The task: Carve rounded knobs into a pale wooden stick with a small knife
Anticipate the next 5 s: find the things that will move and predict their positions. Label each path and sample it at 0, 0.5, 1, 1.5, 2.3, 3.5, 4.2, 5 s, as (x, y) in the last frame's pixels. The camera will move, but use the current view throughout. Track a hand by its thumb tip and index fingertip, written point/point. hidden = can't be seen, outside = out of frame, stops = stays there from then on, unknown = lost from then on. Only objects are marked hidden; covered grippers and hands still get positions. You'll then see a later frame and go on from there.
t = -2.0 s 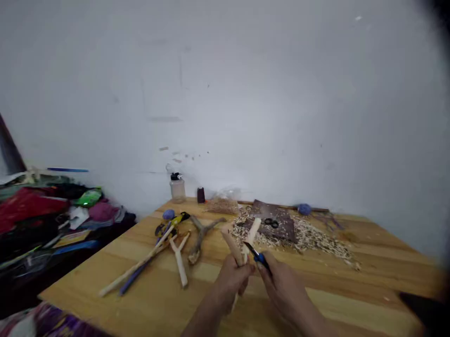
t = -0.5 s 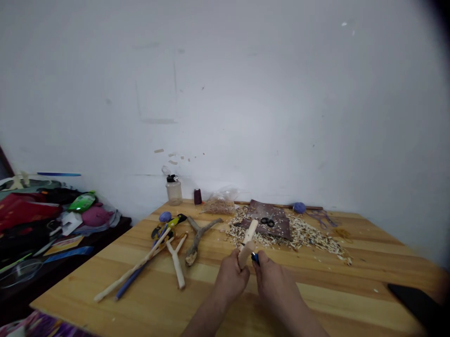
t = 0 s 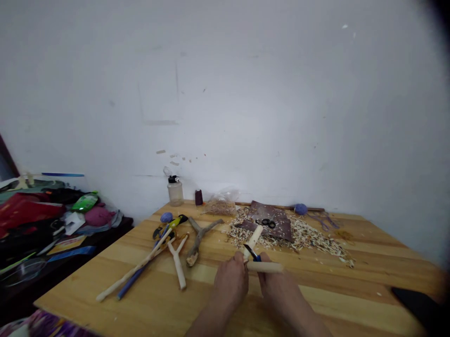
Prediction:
pale forked wooden stick: (247, 262) (242, 261) (242, 260) (242, 259) (244, 257) (239, 262) (244, 262) (241, 227)
blue and black utility knife: (258, 259) (272, 256) (263, 265) (263, 263) (257, 257) (262, 263) (256, 259) (265, 220)
left hand: (242, 266)/(242, 265) (255, 267)/(246, 271) (254, 266)/(246, 270) (252, 267)/(243, 270) (241, 262)/(241, 260) (250, 267)/(242, 271) (241, 268)/(242, 263) (238, 213)/(249, 221)
right hand: (260, 265)/(255, 267) (264, 255)/(264, 262) (262, 265)/(254, 251) (266, 265)/(256, 252) (259, 265)/(251, 257) (257, 264)/(258, 268) (257, 266)/(254, 268) (256, 214)/(254, 212)

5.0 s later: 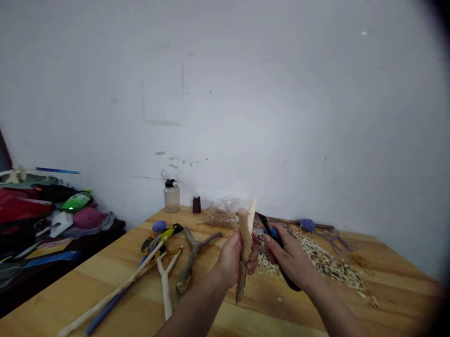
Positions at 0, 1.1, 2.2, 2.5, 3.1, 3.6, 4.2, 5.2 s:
pale forked wooden stick: (246, 251) (248, 246) (247, 242) (246, 242) (249, 243) (252, 247) (253, 244) (247, 244)
blue and black utility knife: (277, 245) (272, 243) (265, 244) (265, 244) (266, 246) (265, 243) (282, 252) (269, 245)
left hand: (243, 233)/(256, 244) (263, 255)/(253, 252) (262, 253)/(251, 251) (259, 254)/(249, 248) (261, 255)/(258, 254) (251, 255)/(252, 248) (263, 254)/(265, 256) (259, 256)/(253, 250)
right hand: (266, 237)/(262, 232) (267, 244)/(264, 247) (266, 248)/(262, 246) (264, 246)/(260, 246) (267, 250)/(263, 245) (267, 248)/(259, 240) (275, 237)/(269, 246) (266, 245)/(264, 245)

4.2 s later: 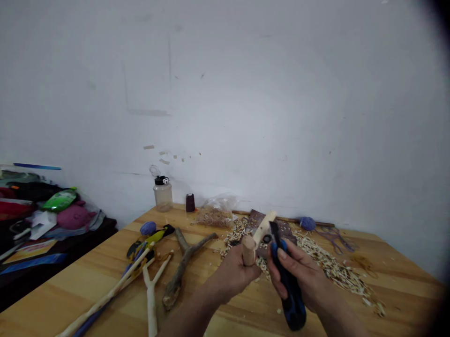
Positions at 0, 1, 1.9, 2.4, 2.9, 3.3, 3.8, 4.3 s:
blue and black utility knife: (285, 269) (268, 254) (267, 254) (264, 252) (261, 246) (286, 260) (273, 252) (270, 252)
left hand: (262, 267)/(264, 270) (257, 270)/(249, 261) (256, 268)/(248, 263) (256, 267)/(249, 262) (254, 266)/(256, 252) (247, 264)/(250, 257) (259, 264)/(258, 262) (258, 266)/(258, 265)
right hand: (277, 250)/(269, 259) (265, 255)/(262, 254) (265, 256)/(263, 255) (268, 256)/(263, 254) (265, 256)/(257, 256) (275, 252)/(273, 264) (271, 260)/(263, 259) (275, 265)/(258, 249)

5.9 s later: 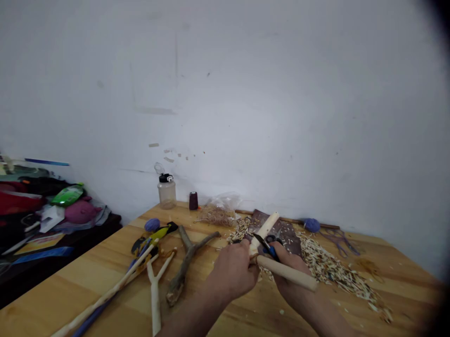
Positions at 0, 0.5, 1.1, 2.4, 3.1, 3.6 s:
pale forked wooden stick: (255, 256) (247, 247) (248, 249) (250, 250) stops
left hand: (251, 265)/(253, 259) (258, 259)/(256, 254) (256, 261)/(259, 256) (251, 264)/(257, 258) (255, 266)/(261, 263) (256, 267)/(262, 263)
right hand: (271, 260)/(262, 253) (279, 259)/(266, 241) (280, 256)/(267, 239) (266, 257)/(260, 252) (275, 264)/(263, 253) (278, 266)/(264, 243)

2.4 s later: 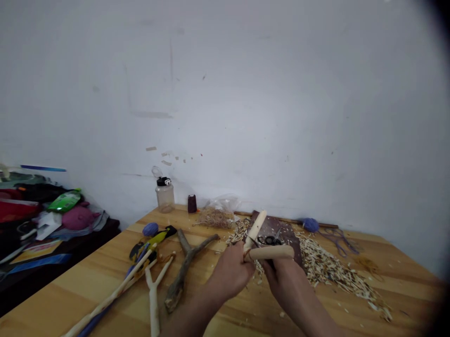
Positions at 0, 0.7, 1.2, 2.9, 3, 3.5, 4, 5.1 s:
left hand: (249, 266)/(256, 260) (253, 268)/(259, 265) (254, 270)/(260, 265) (258, 277)/(250, 274) (258, 278)/(250, 275) (258, 275)/(250, 269) (251, 271)/(258, 260) (247, 270)/(257, 261)
right hand: (264, 259)/(258, 254) (272, 266)/(262, 255) (277, 267)/(261, 245) (281, 261)/(268, 243) (282, 261)/(268, 243) (285, 263)/(268, 243) (279, 262)/(265, 247) (264, 260)/(256, 258)

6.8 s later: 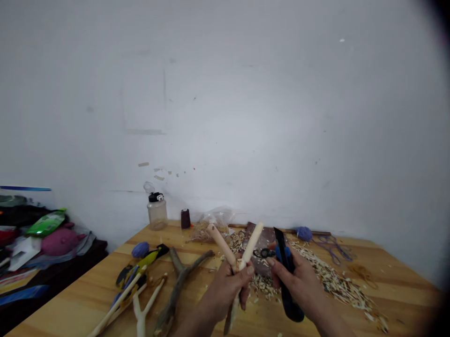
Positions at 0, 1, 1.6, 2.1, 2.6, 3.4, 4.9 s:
pale forked wooden stick: (238, 270) (251, 284) (249, 279) (245, 271) (247, 278) (255, 306) (242, 297)
blue and black utility knife: (286, 271) (291, 268) (294, 256) (301, 254) (271, 272) (305, 263) outside
left hand: (253, 266)/(251, 271) (256, 293)/(260, 286) (258, 297)/(257, 282) (250, 273)/(248, 281) (253, 283)/(247, 294) (265, 298)/(266, 294) (241, 294)/(243, 307)
right hand: (269, 258)/(270, 248) (277, 253)/(272, 249) (282, 249)/(280, 244) (294, 254)/(291, 249) (273, 277)/(271, 279) (290, 257)/(287, 247) (272, 321)/(275, 328)

